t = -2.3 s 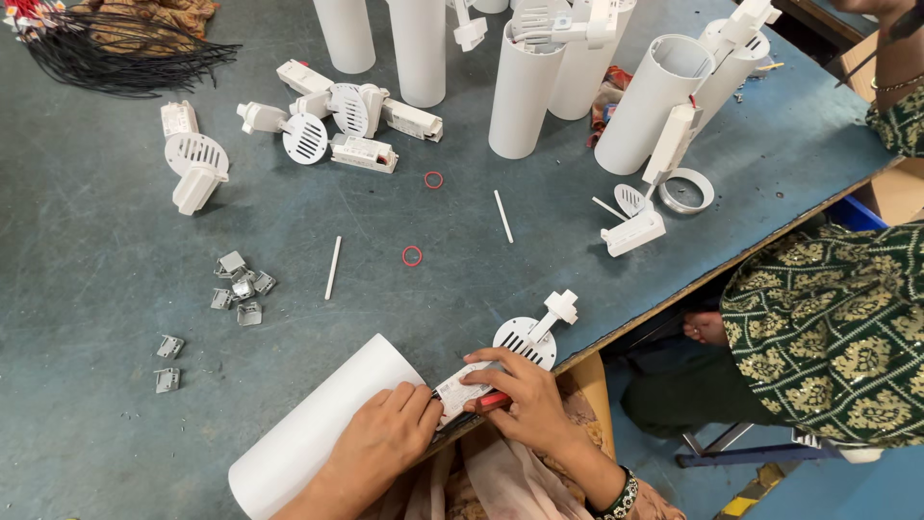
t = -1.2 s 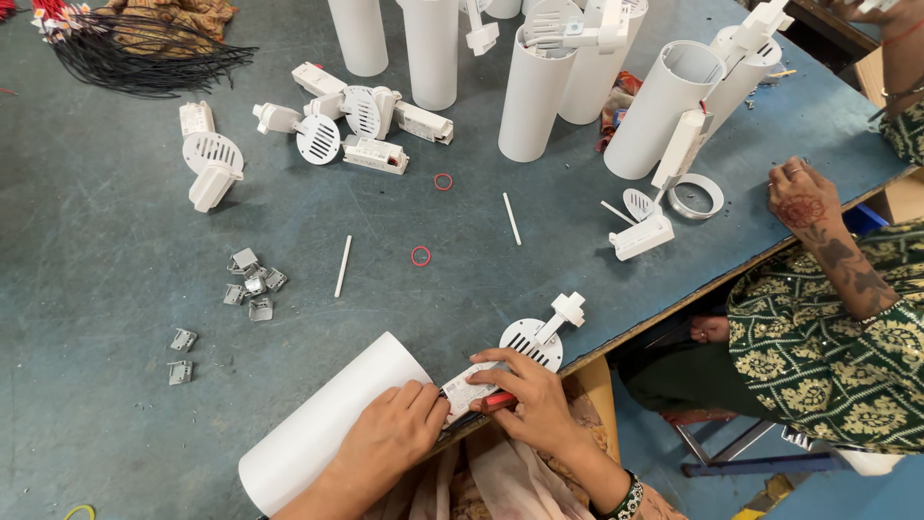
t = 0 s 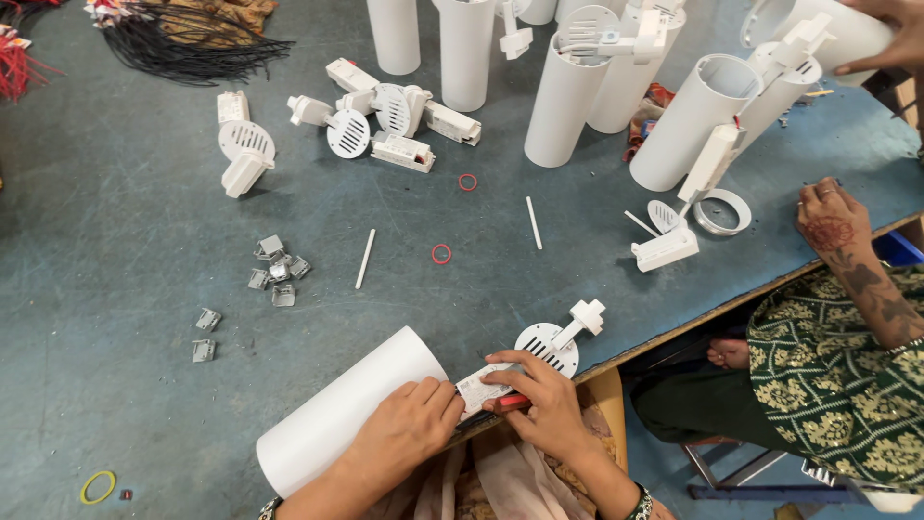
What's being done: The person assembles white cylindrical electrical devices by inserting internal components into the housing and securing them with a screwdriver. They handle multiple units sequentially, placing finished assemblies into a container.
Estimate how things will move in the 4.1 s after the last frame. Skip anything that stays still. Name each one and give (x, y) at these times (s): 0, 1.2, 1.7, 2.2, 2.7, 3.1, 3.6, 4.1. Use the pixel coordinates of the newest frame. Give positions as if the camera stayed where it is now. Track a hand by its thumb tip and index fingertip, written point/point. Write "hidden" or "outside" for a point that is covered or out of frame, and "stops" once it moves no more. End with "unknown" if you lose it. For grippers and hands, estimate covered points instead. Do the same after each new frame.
white cylindrical housing: (349, 412) (390, 369) (411, 341) (397, 355) (382, 369) (370, 381) (346, 405) (342, 402)
white driver with vented cap and track adapter: (531, 360) (548, 357) (557, 362) (558, 358) (542, 358) (545, 365) (533, 357) (535, 364)
left hand: (439, 426)/(448, 412) (468, 410)/(476, 395) (471, 403)/(478, 391) unknown
right hand: (486, 404)/(488, 380) (499, 409)/(501, 385) (514, 416)/(505, 393) (511, 408)/(505, 386) (498, 409)/(488, 389) (494, 411)/(496, 387) (487, 403)/(488, 378) (489, 405)/(490, 382)

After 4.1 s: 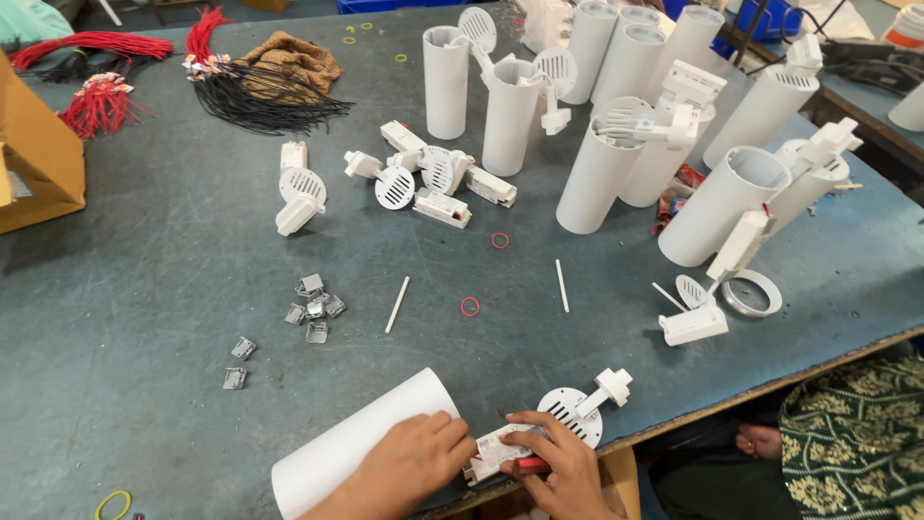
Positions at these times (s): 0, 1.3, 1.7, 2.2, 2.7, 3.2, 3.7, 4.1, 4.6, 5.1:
white cylindrical housing: (361, 445) (315, 379) stops
white driver with vented cap and track adapter: (554, 425) (543, 420) (541, 420) (539, 420) (539, 418) stops
red-handled screwdriver: (525, 464) (511, 451) (511, 452) (507, 452) (507, 451) stops
left hand: (454, 463)/(456, 455) (460, 418)/(464, 398) stops
right hand: (505, 463)/(508, 438) (493, 446)/(499, 424) (490, 447)/(499, 426) (487, 444)/(496, 422) (489, 442)/(494, 420) stops

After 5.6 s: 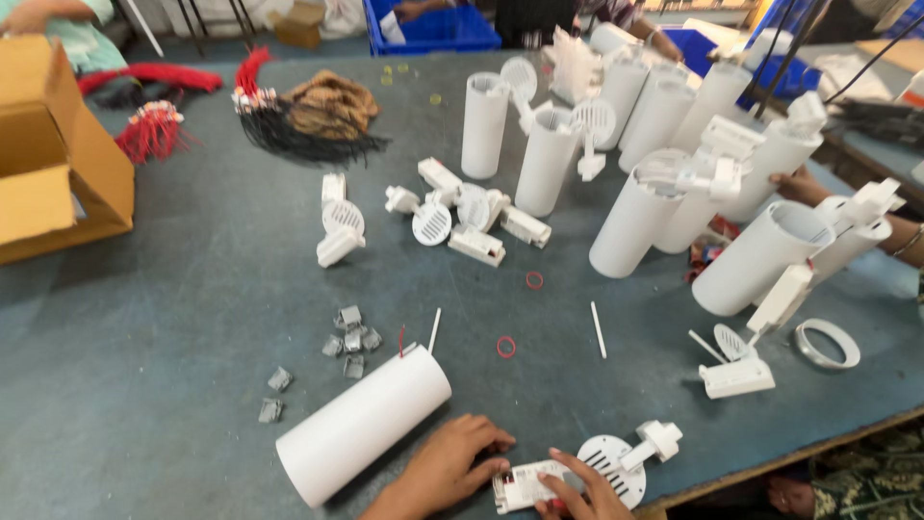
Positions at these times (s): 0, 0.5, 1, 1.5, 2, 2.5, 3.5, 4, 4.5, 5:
red-handled screwdriver: (556, 506) (639, 479) outside (610, 432) (573, 447) (601, 367) (701, 326) (511, 458) stops
left hand: (506, 471)/(507, 449) (511, 482)/(510, 440) (511, 468)/(511, 432) (511, 469)/(512, 437) (513, 467)/(515, 436) (515, 469)/(517, 442) (513, 470)/(517, 442) (506, 465)/(514, 434) stops
right hand: (542, 495)/(546, 476) (640, 485)/(625, 435) outside (606, 435)/(596, 414) (590, 472)/(573, 436) (596, 378)/(595, 352) (746, 334)/(707, 328) (513, 494)/(509, 471) (505, 490)/(504, 470) (506, 488)/(505, 469)

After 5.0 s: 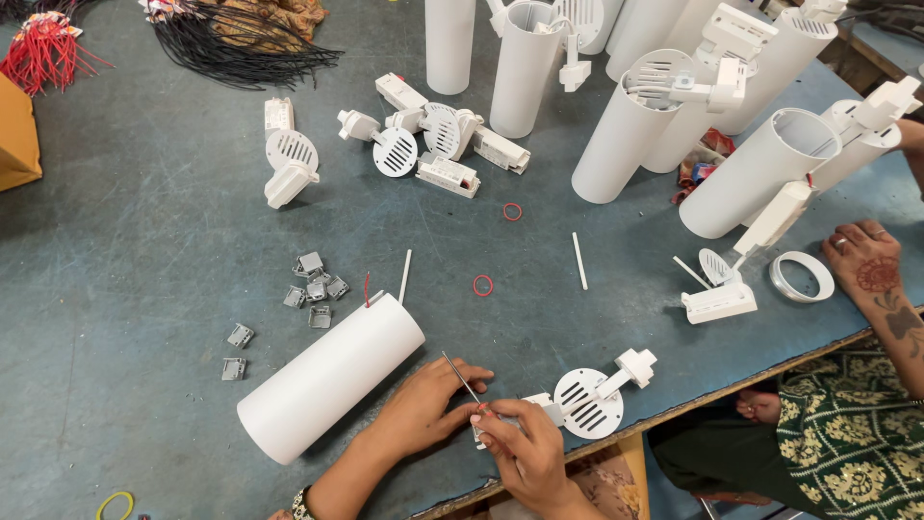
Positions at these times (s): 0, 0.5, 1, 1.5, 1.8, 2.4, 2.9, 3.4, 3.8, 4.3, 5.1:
white cylindrical housing: (331, 377) (331, 377) (331, 377) (331, 377) (331, 377) (331, 377) (343, 361) (345, 369) (348, 386) (361, 427) (362, 417)
red-handled screwdriver: (481, 404) (482, 401) (482, 412) (651, 357) (694, 329) (589, 397) (595, 421) (575, 434) (561, 441) (614, 446) (453, 329)
left hand: (477, 408)/(488, 374) (479, 414)/(487, 373) (477, 418)/(486, 381) (403, 354)/(401, 317) (473, 411)/(469, 379) (421, 298)/(385, 270) (378, 276)/(369, 285) (386, 290)/(386, 282) (395, 305)/(396, 295) (409, 370)/(409, 359) (429, 377)/(422, 366)
right hand: (480, 431)/(478, 414) (485, 427)/(480, 412) (483, 437)/(479, 421) (643, 360)/(636, 330) (706, 312)/(679, 324) (582, 415)/(575, 387) (586, 430)/(579, 404) (573, 447)/(564, 421) (556, 454)/(548, 432) (597, 438)/(576, 438) (447, 342)/(447, 332)

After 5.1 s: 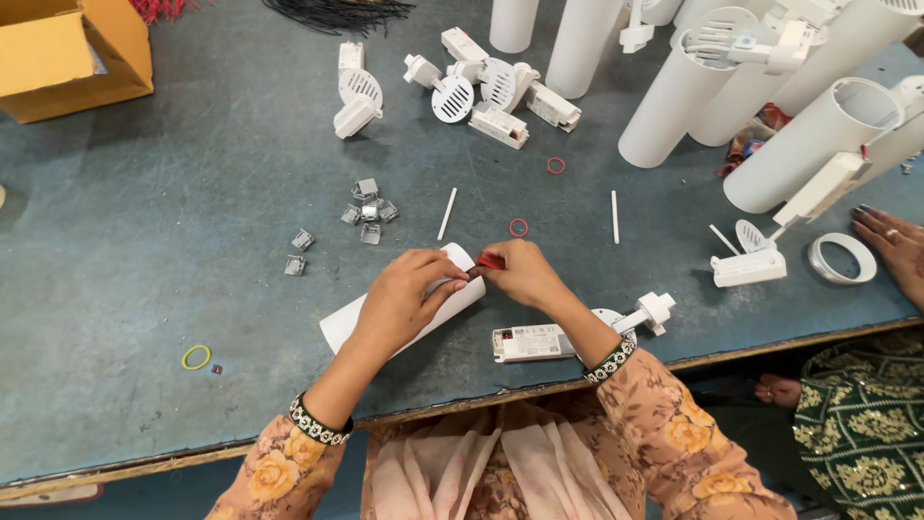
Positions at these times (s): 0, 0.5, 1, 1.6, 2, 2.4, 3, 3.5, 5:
white cylindrical housing: (403, 300) (395, 339) (384, 333) (390, 341) (406, 344) (412, 380) (441, 436) (408, 422) (423, 376)
white driver with vented cap and track adapter: (583, 337) (583, 337) (583, 337) (583, 337) (583, 337) (583, 337) (583, 337) (584, 357) (583, 353)
red-handled screwdriver: (488, 263) (497, 266) (493, 274) (542, 274) (568, 376) (600, 437) (635, 418) (548, 340) (777, 231)
left hand: (462, 285)/(457, 276) (458, 278)/(455, 269) (458, 284)/(456, 272) (458, 283)/(453, 276) (457, 283)/(452, 276) (457, 278)/(451, 272) (461, 288)/(455, 281) (488, 356)/(488, 338) (491, 349)/(487, 337)
right hand: (480, 273)/(482, 265) (476, 267)/(480, 261) (467, 270)/(478, 268) (512, 263)/(522, 263) (546, 360)/(550, 350) (608, 424)/(581, 390) (647, 430)/(616, 380) (513, 348)/(525, 329) (810, 277)/(808, 205)

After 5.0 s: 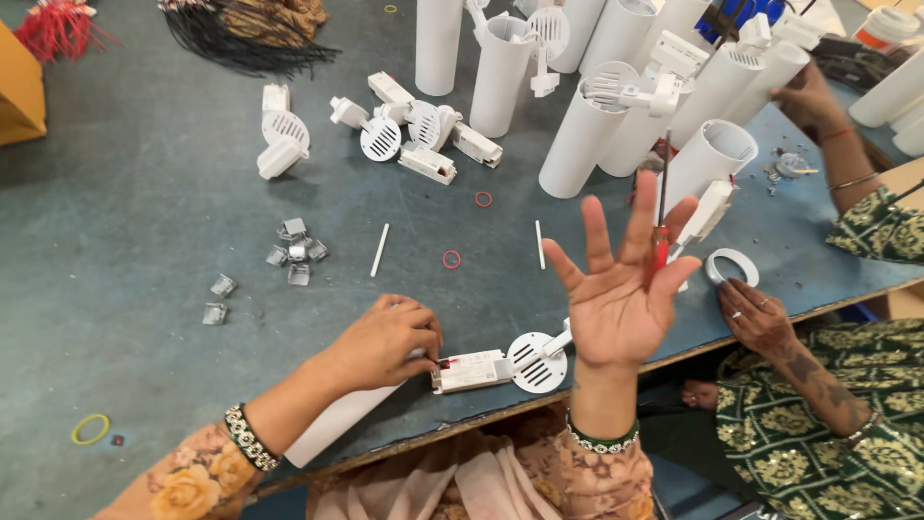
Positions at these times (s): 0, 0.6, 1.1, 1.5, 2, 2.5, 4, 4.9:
white cylindrical housing: (346, 400) (349, 398) (349, 397) (350, 400) (343, 387) (342, 383) (391, 355) (350, 371)
red-handled screwdriver: (661, 231) (502, 369) (549, 355) (668, 301) (506, 382) (493, 366) (504, 327) (505, 338)
left hand: (432, 373)/(427, 361) (427, 377)/(429, 368) (417, 366)/(426, 361) (428, 371)/(425, 360) (428, 369)/(425, 359) (429, 365)/(427, 352) (432, 351)/(441, 339) (426, 371)/(429, 363)
right hand: (692, 267)/(681, 206) (479, 389)/(480, 349) (525, 351)/(526, 316) (654, 290)/(633, 270) (483, 387)/(482, 362) (459, 382)/(464, 359) (494, 333)/(492, 309) (508, 337)/(520, 306)

